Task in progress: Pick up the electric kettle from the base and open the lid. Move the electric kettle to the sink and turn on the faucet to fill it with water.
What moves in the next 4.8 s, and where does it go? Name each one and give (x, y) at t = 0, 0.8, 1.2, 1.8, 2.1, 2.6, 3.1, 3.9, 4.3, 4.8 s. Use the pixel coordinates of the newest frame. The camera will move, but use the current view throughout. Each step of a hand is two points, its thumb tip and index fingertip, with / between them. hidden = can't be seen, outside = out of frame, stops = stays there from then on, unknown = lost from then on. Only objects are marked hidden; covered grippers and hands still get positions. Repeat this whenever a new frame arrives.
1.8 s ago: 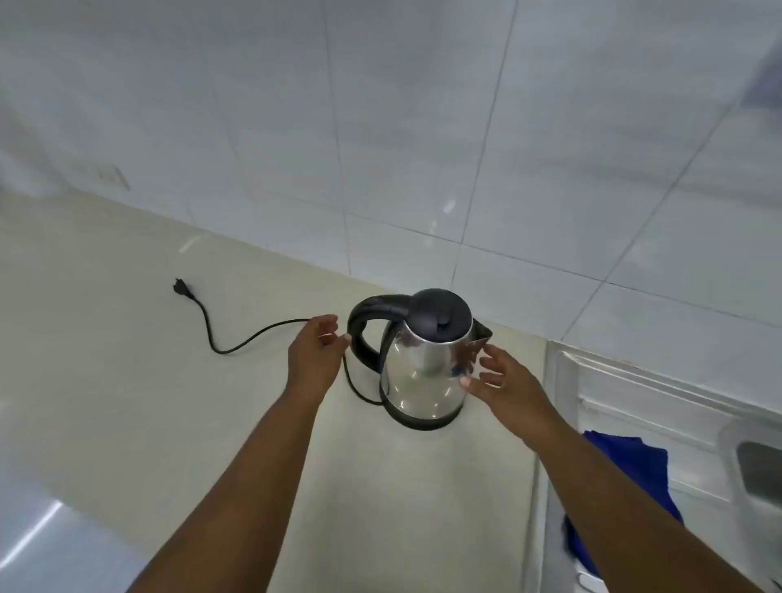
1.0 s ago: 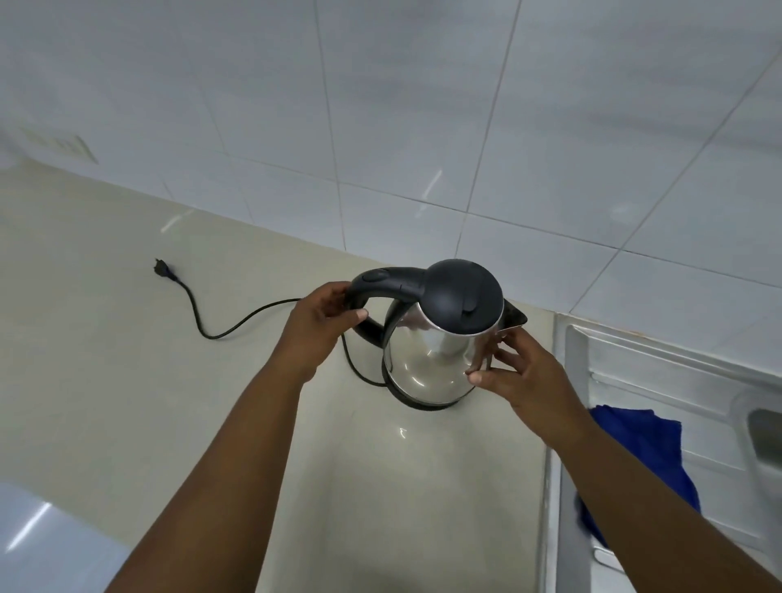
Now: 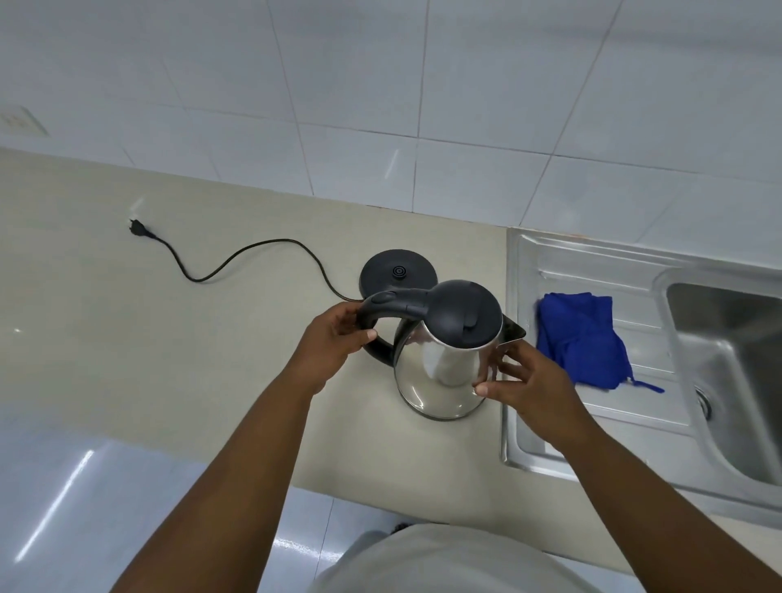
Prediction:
steel electric kettle with black lid and handle: (446, 350) (451, 354) (459, 358) (451, 356) (448, 355) (448, 354) (464, 352) (767, 372) outside outside
left hand: (372, 334)/(375, 312) (443, 281)/(432, 251) (480, 306)/(470, 281) (403, 256)/(429, 237) (369, 277)/(386, 268) (377, 337)/(382, 318) (392, 342)/(393, 331) (655, 367)/(659, 344) (743, 385)/(755, 369) (744, 352)/(761, 343)
right hand: (474, 385)/(490, 348) (474, 389)/(491, 350) (478, 382)/(494, 350) (479, 383)/(493, 345) (479, 383)/(494, 347) (472, 397)/(493, 347) (493, 397)/(505, 340) outside outside outside

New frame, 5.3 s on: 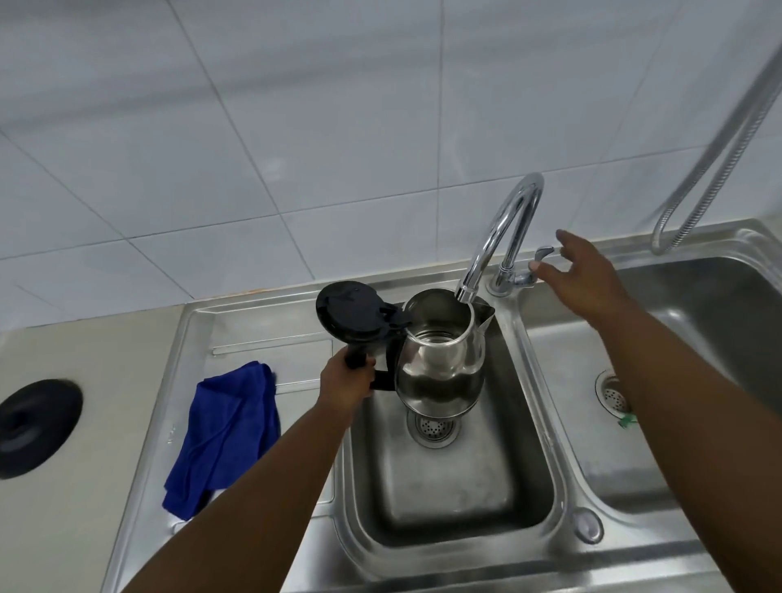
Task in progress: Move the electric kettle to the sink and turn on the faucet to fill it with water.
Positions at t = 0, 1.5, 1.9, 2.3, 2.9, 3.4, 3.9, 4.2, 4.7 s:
chrome faucet lever: (539, 262) (534, 277) stops
right hand: (530, 264)/(553, 235) (489, 357)/(480, 337) (488, 359)/(480, 338) (487, 359)/(479, 338) (490, 361)/(482, 340) (490, 361)/(481, 340) (490, 362)/(482, 342) (511, 341)/(513, 326) (517, 324)/(543, 275)

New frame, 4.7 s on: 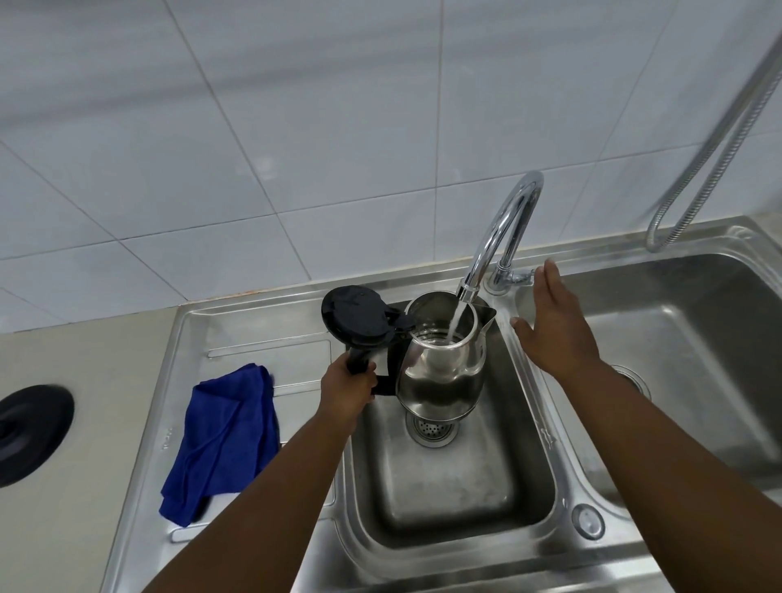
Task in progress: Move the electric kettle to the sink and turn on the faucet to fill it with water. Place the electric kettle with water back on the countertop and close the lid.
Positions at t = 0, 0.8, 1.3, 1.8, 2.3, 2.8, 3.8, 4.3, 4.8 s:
steel electric kettle with black lid and handle: (439, 358) (441, 359) (437, 358) (421, 378) (291, 450) (26, 567) outside outside outside
left hand: (371, 374)/(372, 363) (371, 379)/(375, 364) (366, 383)/(370, 363) (351, 390)/(349, 381) (217, 470)/(207, 460) outside outside outside outside
right hand: (516, 322)/(541, 273) (516, 308)/(543, 248) (488, 387)/(482, 329) (472, 413)/(470, 348) (346, 491)/(339, 418) outside/(44, 545) outside outside outside

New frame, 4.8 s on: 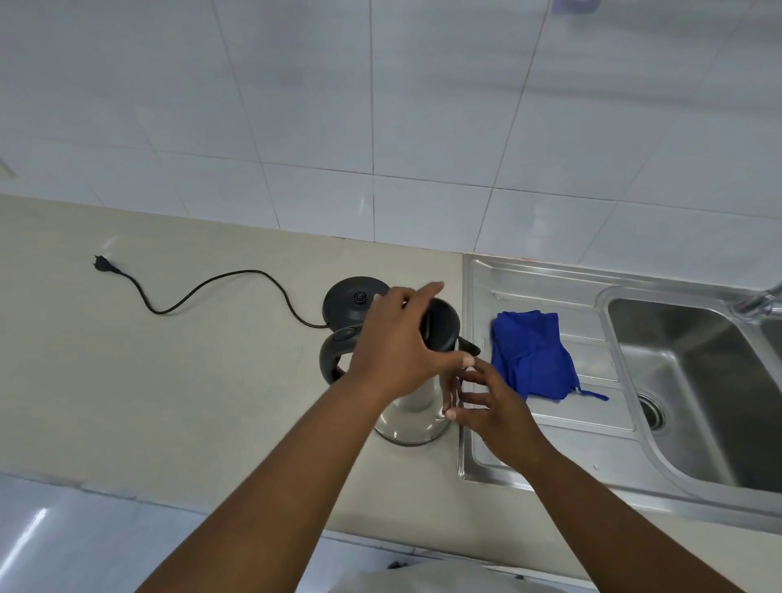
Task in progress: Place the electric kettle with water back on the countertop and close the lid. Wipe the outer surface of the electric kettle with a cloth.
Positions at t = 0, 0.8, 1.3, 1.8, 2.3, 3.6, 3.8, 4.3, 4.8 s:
steel electric kettle with black lid and handle: (414, 372) (412, 373) (412, 375) (419, 374) (425, 367) (438, 370) (438, 371) (439, 380) (433, 382)
blue cloth: (533, 355) (533, 355) (533, 355) (533, 355) (530, 356) (466, 387) (460, 387) (456, 392) (459, 396)
left hand: (472, 356)/(440, 279) (431, 331)/(431, 315) (418, 347)/(393, 311) (414, 350)/(390, 314) (411, 353)/(388, 315) (459, 338)/(427, 318) (453, 339)/(427, 318) (462, 344)/(434, 329) (448, 343)/(436, 334)
right hand: (444, 412)/(459, 358) (444, 411)/(460, 359) (446, 413)/(461, 363) (513, 368)/(541, 349) (497, 352)/(514, 327) (478, 369)/(464, 332) (471, 358)/(452, 333) (470, 360)/(444, 338) (476, 362)/(446, 342)

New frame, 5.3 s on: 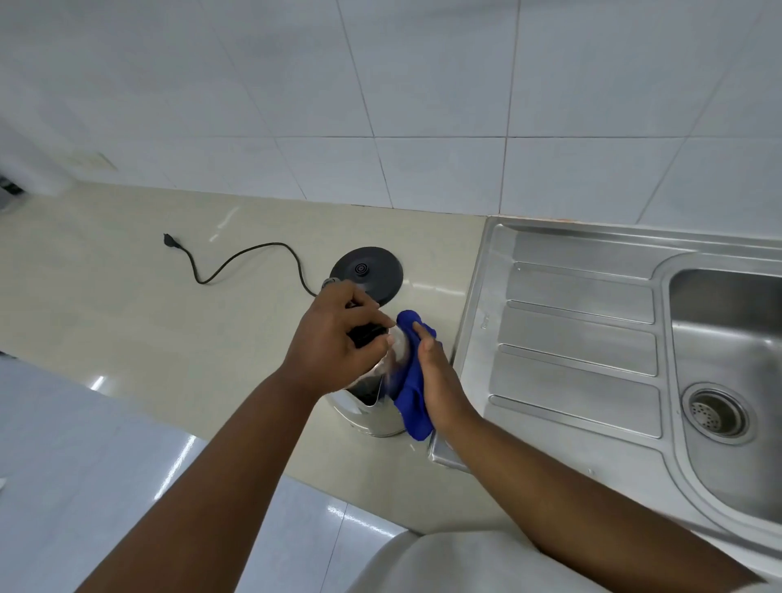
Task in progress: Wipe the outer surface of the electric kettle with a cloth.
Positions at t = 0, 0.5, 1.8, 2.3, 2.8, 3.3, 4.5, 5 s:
blue cloth: (412, 375) (411, 378) (406, 358) (402, 370) (398, 368) (395, 367) (400, 393) (397, 378)
left hand: (388, 336)/(390, 323) (399, 334)/(375, 316) (385, 341)/(384, 334) (389, 333)/(387, 325) (382, 346)/(395, 306) (390, 323)/(379, 300) (372, 353)/(364, 295) (375, 348)/(369, 287)
right hand: (419, 337)/(409, 318) (411, 353)/(414, 325) (399, 337)/(395, 313) (401, 367)/(412, 325) (391, 376)/(405, 323) (394, 363)/(403, 317) (412, 364)/(406, 340) (431, 336)/(405, 327)

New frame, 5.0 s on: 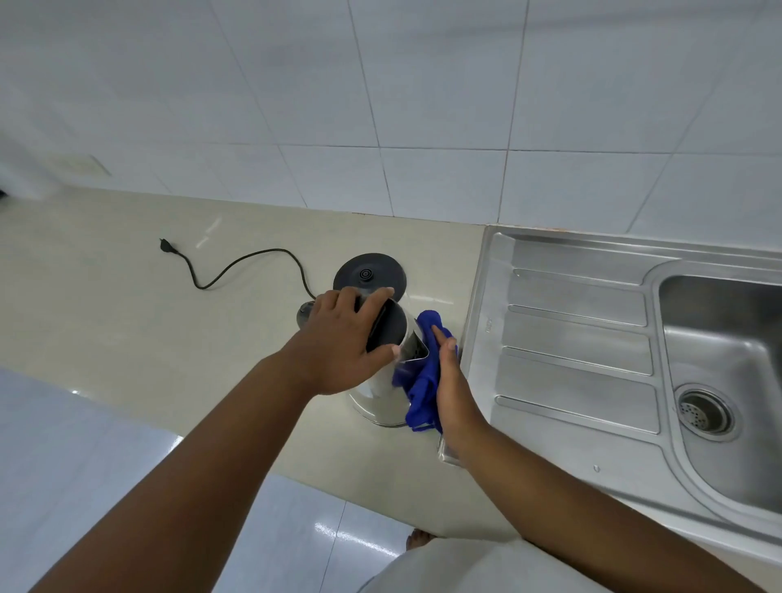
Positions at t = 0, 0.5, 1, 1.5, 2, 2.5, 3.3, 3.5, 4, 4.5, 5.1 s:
steel electric kettle with black lid and handle: (381, 357) (382, 358) (381, 353) (379, 350) (378, 349) (381, 348) (385, 345) stops
blue cloth: (423, 373) (422, 370) (411, 366) (404, 359) (400, 359) (401, 372) (419, 382) (420, 356) (418, 357) (428, 358) (431, 361)
left hand: (396, 346)/(385, 288) (405, 338)/(383, 289) (399, 325)/(389, 278) (405, 312)/(379, 275) (405, 304)/(369, 274) (405, 296)/(355, 291) (410, 308)/(360, 278) (419, 317)/(386, 268) (404, 337)/(401, 280) (383, 350)/(419, 296) (395, 347)/(418, 294)
right hand: (447, 335)/(417, 329) (449, 330)/(406, 336) (424, 344)/(429, 322) (409, 359)/(427, 318) (382, 376)/(417, 326) (379, 405)/(411, 351) (419, 366)/(433, 336) (413, 369)/(430, 327) (411, 368)/(431, 326) (423, 357)/(439, 327) (430, 334)/(428, 318)

